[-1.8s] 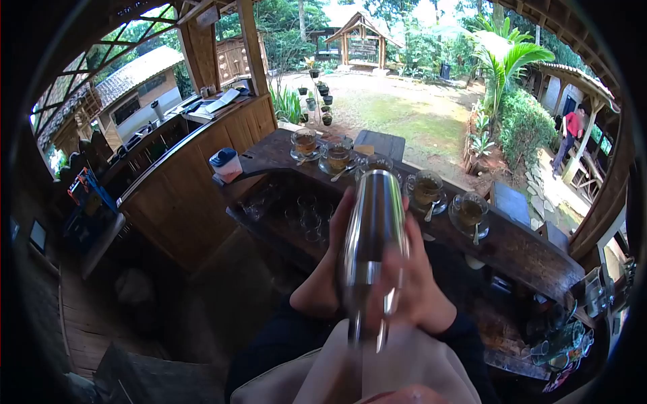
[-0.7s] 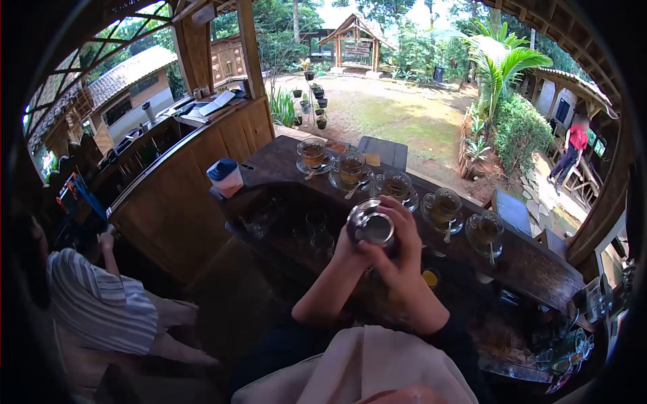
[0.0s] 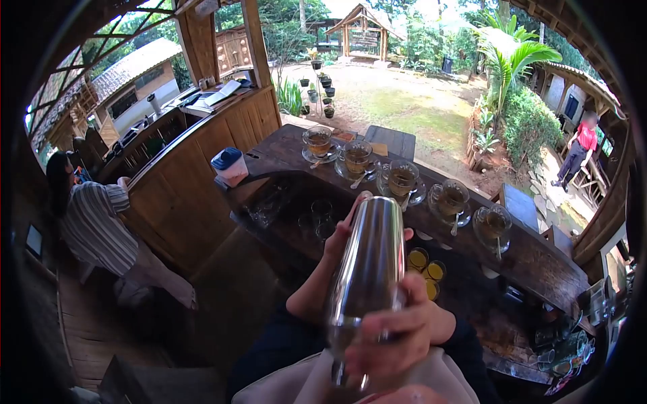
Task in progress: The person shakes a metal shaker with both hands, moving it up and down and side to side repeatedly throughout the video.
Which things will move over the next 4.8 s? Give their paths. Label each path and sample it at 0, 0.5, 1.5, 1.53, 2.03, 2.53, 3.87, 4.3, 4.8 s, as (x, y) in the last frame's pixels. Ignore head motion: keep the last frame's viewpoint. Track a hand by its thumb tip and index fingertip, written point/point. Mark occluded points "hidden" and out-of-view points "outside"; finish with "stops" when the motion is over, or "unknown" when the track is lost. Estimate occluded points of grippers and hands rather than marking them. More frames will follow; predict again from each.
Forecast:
stainless steel cocktail shaker: (368, 278) (425, 316) (573, 373) (577, 369) hidden hidden hidden hidden hidden
left hand: (329, 222)/(381, 204) (396, 243)/(445, 236) (592, 313)/(600, 299) (593, 316)/(601, 299) unknown
right hand: (354, 327)/(351, 333) (415, 363)/(414, 370) unknown

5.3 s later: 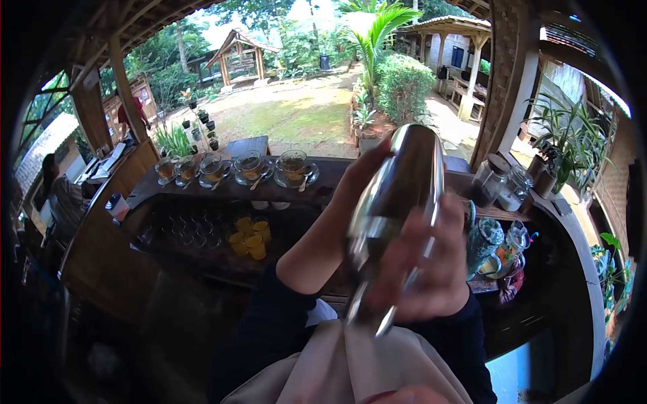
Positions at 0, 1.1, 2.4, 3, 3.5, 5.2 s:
stainless steel cocktail shaker: (396, 217) (215, 288) (210, 270) (218, 298) (278, 262) (532, 138)
left hand: (381, 168)/(417, 146) (165, 257)/(174, 211) (173, 240)/(204, 215) (173, 247)/(207, 215) (228, 191)/(280, 169) (505, 102)/(507, 99)
right hand: (385, 272)/(387, 279) (249, 345)/(240, 349) (233, 325)/(216, 308) (239, 343)/(232, 354) (285, 317)/(283, 330) (536, 171)/(565, 146)

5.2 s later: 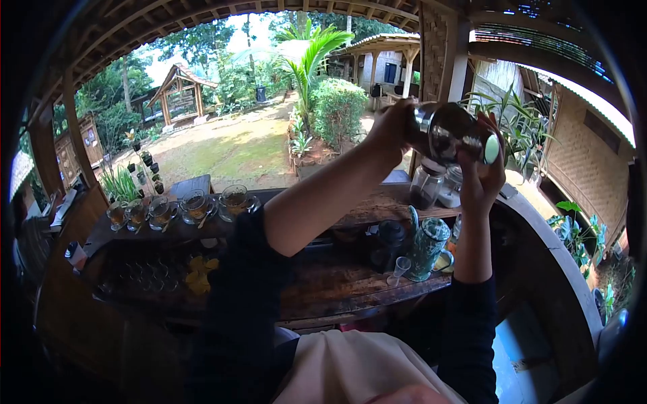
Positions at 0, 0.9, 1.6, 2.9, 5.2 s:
stainless steel cocktail shaker: (450, 133) (466, 142) (455, 204) (458, 182) (159, 279)
left hand: (422, 108)/(425, 104) (443, 97)/(449, 100) (450, 158)/(461, 134) (443, 150)/(459, 151) (139, 281)/(152, 258)
right hand: (454, 161)/(481, 131) (466, 169)/(501, 137) (433, 242)/(465, 244) (461, 190)/(483, 167) (165, 315)/(148, 296)

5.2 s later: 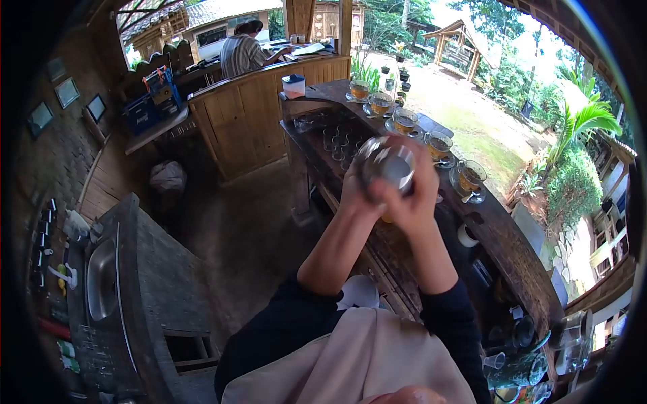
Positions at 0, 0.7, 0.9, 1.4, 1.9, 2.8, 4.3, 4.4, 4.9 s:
stainless steel cocktail shaker: (385, 169) (397, 231) (396, 194) (412, 184) (429, 186) (531, 240) hidden hidden hidden
left hand: (357, 152)/(385, 148) (374, 152)/(440, 158) (385, 157)/(419, 160) (382, 164)/(411, 160) (398, 163)/(427, 163) (544, 200)/(561, 230) unknown
right hand: (370, 198)/(379, 173) (364, 293)/(363, 298) (391, 223)/(406, 188) (400, 205)/(419, 175) (423, 204)/(440, 173) (511, 255)/(544, 239) unknown

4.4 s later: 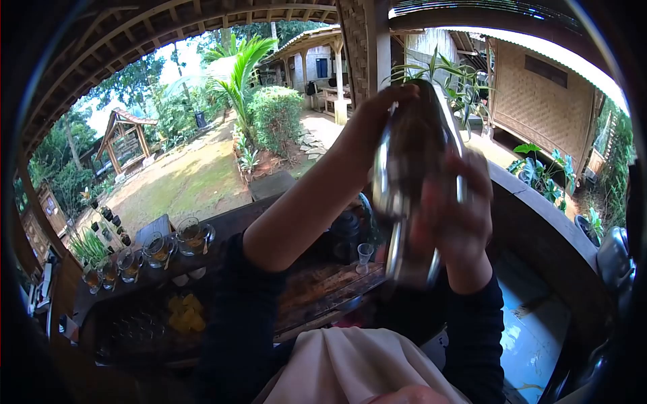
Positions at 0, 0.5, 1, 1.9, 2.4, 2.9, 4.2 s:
stainless steel cocktail shaker: (417, 172) (480, 186) (438, 231) (300, 235) (214, 266) (189, 301) (161, 274)
left hand: (403, 93)/(427, 100) (437, 80)/(454, 78) (443, 115)/(447, 99) (272, 149)/(303, 123) (177, 219)/(194, 186) (142, 270)/(163, 234) (145, 288)/(160, 267)
right hand: (408, 246)/(418, 196) (452, 277)/(527, 269) (394, 307)/(429, 329) (285, 285)/(278, 300) (226, 317)/(213, 312) (185, 311)/(174, 289) (167, 306)/(150, 277)

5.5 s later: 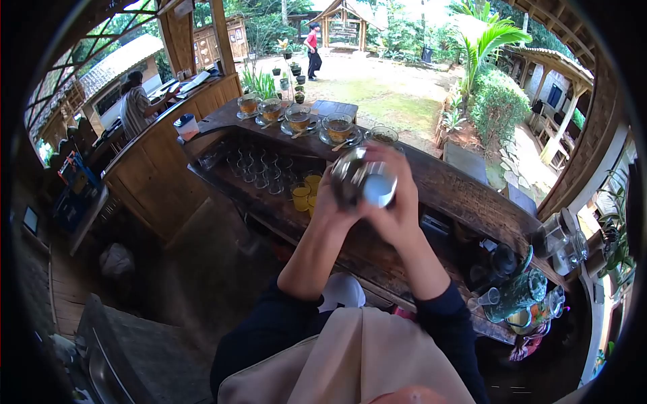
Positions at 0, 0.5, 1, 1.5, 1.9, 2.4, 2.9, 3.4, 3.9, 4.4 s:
stainless steel cocktail shaker: (362, 180) (360, 179) (363, 194) (377, 190) (399, 200) (473, 201) (557, 207) (596, 235) (599, 255) (592, 313)
left hand: (336, 160)/(361, 158) (331, 161)/(365, 157) (341, 177)/(365, 171) (350, 163)/(374, 161) (377, 175)/(401, 173) (463, 169)/(487, 177) (551, 219)/(565, 197) (592, 191)/(603, 205) (611, 190)/(622, 182) unknown
right hand: (350, 220)/(356, 186) (353, 211)/(358, 184) (351, 225)/(359, 191) (368, 227)/(379, 193) (398, 227)/(417, 202) (463, 231)/(498, 208) (546, 231)/(580, 210) (586, 260)/(624, 246) (568, 287)/(615, 290) (554, 320)/(587, 338)

